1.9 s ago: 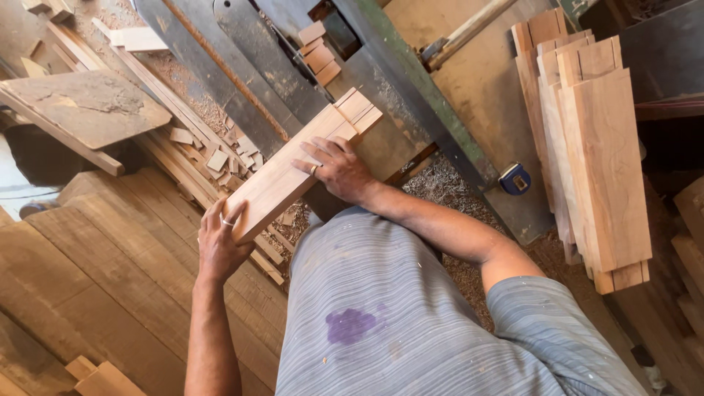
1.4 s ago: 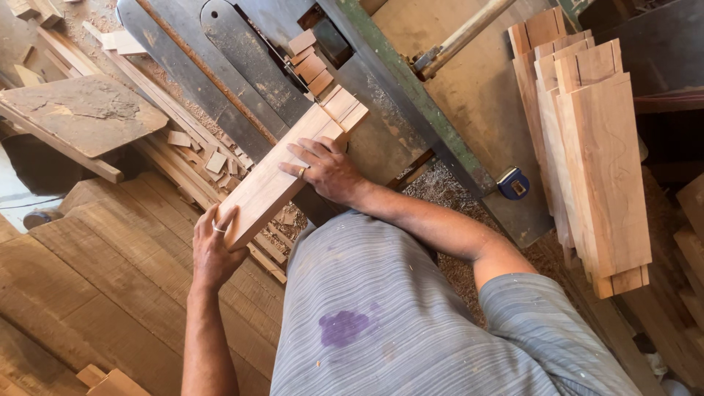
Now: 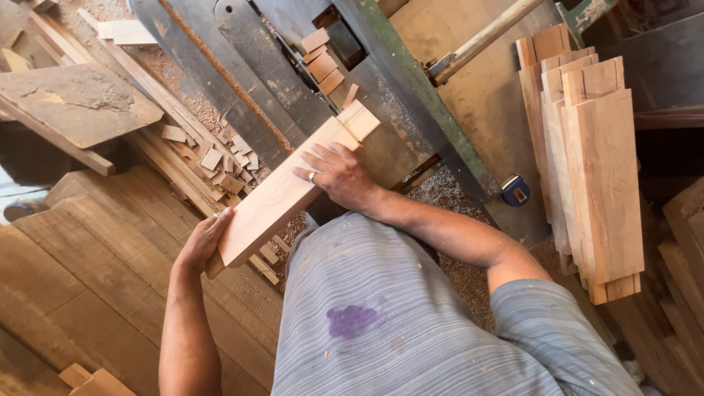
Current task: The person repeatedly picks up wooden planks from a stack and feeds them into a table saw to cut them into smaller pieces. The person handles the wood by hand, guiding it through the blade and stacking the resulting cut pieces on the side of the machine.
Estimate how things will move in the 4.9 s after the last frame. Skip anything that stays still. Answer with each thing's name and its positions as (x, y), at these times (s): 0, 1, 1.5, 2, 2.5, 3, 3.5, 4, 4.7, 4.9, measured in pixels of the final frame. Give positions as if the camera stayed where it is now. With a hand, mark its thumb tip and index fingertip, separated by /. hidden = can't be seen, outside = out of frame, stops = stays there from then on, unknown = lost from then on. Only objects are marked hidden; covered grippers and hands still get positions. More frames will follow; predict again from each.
wooden plank with tenoned ends: (290, 188) (285, 179) (283, 177) (278, 168) (275, 238) (209, 196) (189, 175) (93, 362) outside (100, 395)
left hand: (232, 204)/(239, 211) (225, 195)/(232, 207) (223, 192)/(229, 204) (218, 184)/(227, 194) (182, 248)/(224, 253) (252, 261)/(265, 234) (253, 270)/(260, 249) outside/(185, 384) outside (137, 389)/outside
right hand: (311, 172)/(292, 169) (305, 161)/(286, 159) (300, 155)/(281, 155) (296, 144)/(273, 145) (319, 219)/(301, 209) (242, 213)/(242, 207) (216, 194)/(208, 185) (180, 298)/(175, 277) (224, 235)/(222, 220) (242, 237)/(241, 223)

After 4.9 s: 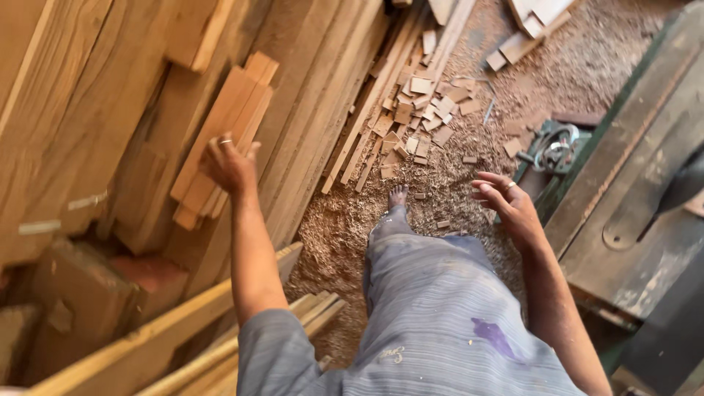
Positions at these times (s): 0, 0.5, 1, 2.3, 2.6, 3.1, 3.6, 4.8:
pale wooden plank with tenoned ends: outside outside outside (515, 233) (525, 228) (551, 207) (554, 200) (528, 220)
left hand: (254, 137)/(219, 127) (288, 126)/(268, 111) (447, 213)/(445, 192) (422, 174)/(422, 168) (427, 161)/(427, 156) (460, 138)/(458, 128) (464, 132)/(459, 122) (450, 140)/(453, 158)
right hand: (488, 188)/(483, 176) (580, 277)/(584, 267) outside (507, 260)/(497, 259) (545, 260)/(547, 238) (570, 222)/(570, 203) (571, 217)/(570, 199) (546, 249)/(543, 222)

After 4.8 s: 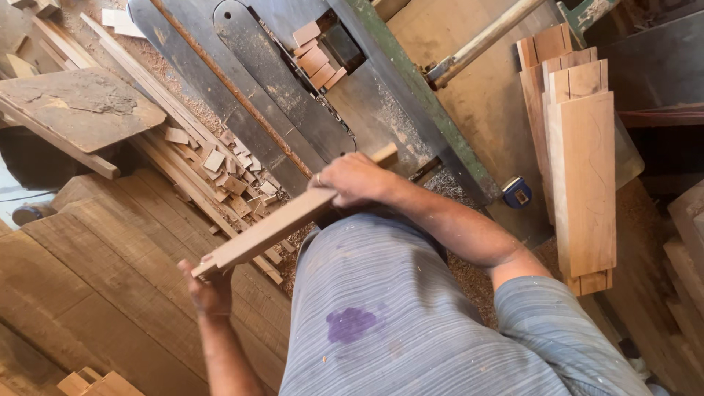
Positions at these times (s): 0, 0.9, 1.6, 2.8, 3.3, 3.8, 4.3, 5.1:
pale wooden plank with tenoned ends: (288, 217) (283, 182) (281, 212) (106, 222) (299, 200) (293, 204) (291, 190) (284, 182)
left hand: (184, 260)/(218, 243) (199, 237)/(209, 240) (169, 262)/(201, 254) (146, 262)/(157, 254) (276, 197)/(276, 203) (210, 205)/(203, 212) (202, 230)/(200, 230) (194, 224)/(191, 226)
right hand: (333, 198)/(309, 187) (312, 166)/(289, 163) (320, 188)/(302, 186) (270, 254)/(259, 242) (333, 226)/(310, 215) (315, 187)/(296, 187) (313, 174)/(294, 172) (305, 165)/(286, 164)

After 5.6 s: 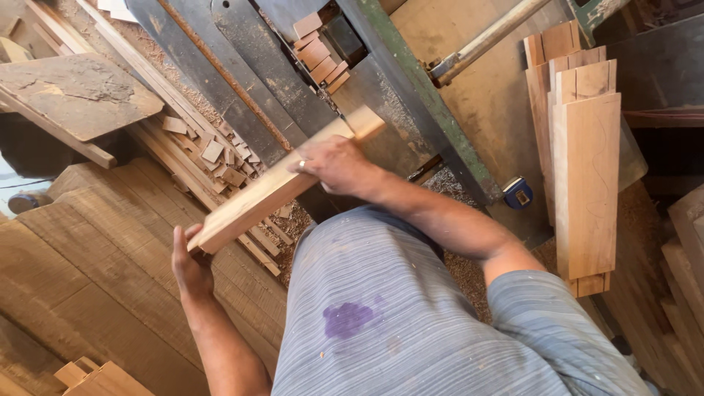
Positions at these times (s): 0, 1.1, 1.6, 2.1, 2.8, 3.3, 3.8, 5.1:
pale wooden plank with tenoned ends: (283, 183) (286, 181) (282, 177) (274, 169) (167, 217) (129, 297) outside hidden
left hand: (178, 230)/(198, 227) (190, 230)/(205, 237) (186, 226)/(202, 233) (179, 222)/(194, 227) (193, 227)/(215, 201) (135, 317)/(158, 298) (157, 381)/outside (283, 228)/(274, 214)
right hand: (314, 165)/(290, 166) (304, 169)/(286, 165) (299, 165)/(281, 161) (289, 150)/(269, 153) (278, 251)/(258, 218) (251, 220)/(224, 210) (253, 228)/(230, 213) (578, 192)/(623, 160)

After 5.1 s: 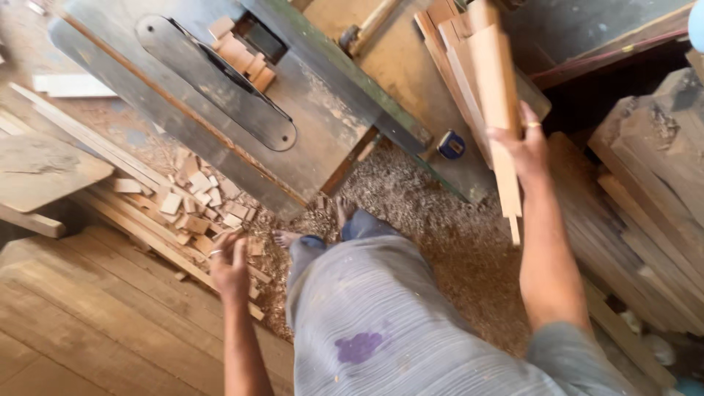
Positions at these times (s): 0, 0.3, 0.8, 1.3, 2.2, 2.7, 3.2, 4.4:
wooden plank with tenoned ends and pencil marks: (498, 116) (484, 108) (260, 212) (243, 201) (228, 174) (227, 173) (220, 165) (240, 188)
left hand: (243, 241)/(232, 231) (330, 255)/(284, 209) (198, 308)/(193, 296) (184, 280)/(195, 275) (152, 256)/(160, 256) (152, 255)/(161, 255) (145, 251)/(156, 251) (157, 264)/(169, 257)
right hand: (495, 132)/(522, 100) (526, 128)/(490, 79) (296, 208)/(288, 199) (283, 217)/(263, 197) (249, 161)/(229, 161) (248, 161)/(229, 161) (238, 150)/(219, 154) (279, 170)/(251, 168)

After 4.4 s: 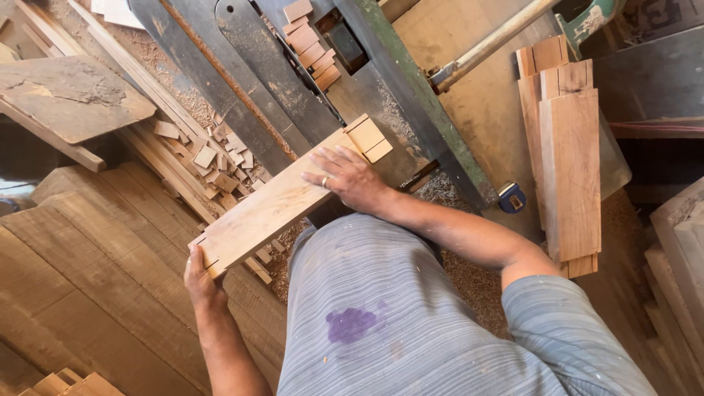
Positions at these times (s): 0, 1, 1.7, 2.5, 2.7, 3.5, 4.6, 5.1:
wooden plank with tenoned ends and pencil marks: (286, 198) (273, 178) (158, 254) (276, 222) (292, 225) (290, 189) (281, 191) (294, 195)
left hand: (191, 244)/(203, 236) (179, 235)/(193, 232) (165, 270)/(171, 234) (268, 214)/(251, 219) (295, 198)/(286, 208) (204, 232)/(211, 240) (183, 233)/(199, 233) (206, 246)/(216, 251)
right hand: (326, 182)/(300, 175) (305, 153)/(285, 151) (258, 250)/(240, 214) (311, 232)/(284, 226) (322, 212)/(297, 204) (316, 169)/(294, 171) (316, 175)/(293, 175) (322, 215)/(294, 183)

